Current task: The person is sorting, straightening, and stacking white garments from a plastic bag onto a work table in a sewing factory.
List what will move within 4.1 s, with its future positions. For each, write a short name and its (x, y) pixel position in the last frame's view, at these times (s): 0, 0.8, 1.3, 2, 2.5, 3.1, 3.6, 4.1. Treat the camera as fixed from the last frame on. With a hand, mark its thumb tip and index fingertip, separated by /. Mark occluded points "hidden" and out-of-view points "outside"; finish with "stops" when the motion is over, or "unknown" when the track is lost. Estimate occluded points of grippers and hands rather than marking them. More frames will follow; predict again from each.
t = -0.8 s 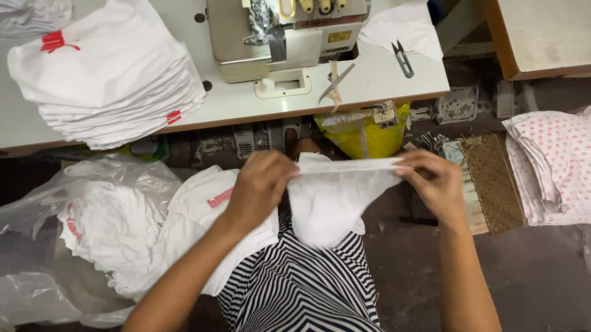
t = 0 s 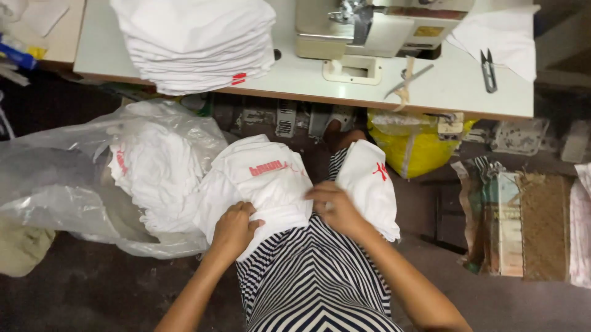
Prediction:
white underwear with red logo: (272, 189) (323, 240) (352, 200) (426, 218) (406, 179) (367, 188) stops
white underwear with red logo: hidden (266, 221) (266, 221) (266, 221) (266, 221) (267, 188) (267, 182) (280, 255)
left hand: (259, 221)/(253, 214) (267, 176)/(291, 170) (303, 168)/(276, 172) (350, 173)/(353, 169) (336, 209)/(340, 212) (265, 235)/(261, 229) (256, 174)/(259, 166) (299, 261)/(307, 245)
right hand: (317, 205)/(303, 197) (352, 198)/(349, 183) (372, 200)/(370, 172) (448, 198)/(449, 196) (419, 231)/(410, 223) (270, 228)/(267, 224) (299, 153)/(299, 146) (363, 224)/(361, 223)

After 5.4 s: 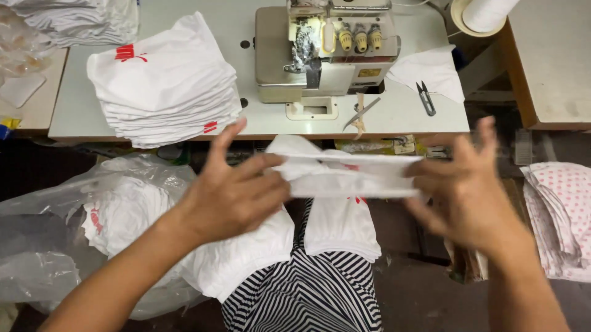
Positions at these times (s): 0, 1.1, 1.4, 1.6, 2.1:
white underwear with red logo: (342, 173) (341, 208) (330, 203) (330, 210) (330, 210)
white underwear with red logo: (245, 249) (245, 249) (245, 249) (243, 222) (220, 223)
left hand: (287, 183)/(278, 189) (303, 247)/(305, 248) (245, 265)/(240, 259) (242, 277)/(239, 268) (203, 248)/(204, 245)
right hand: (402, 197)/(407, 189) (383, 252)/(373, 246) (343, 226)/(328, 224) (266, 261)/(254, 258) (240, 245)/(241, 241)

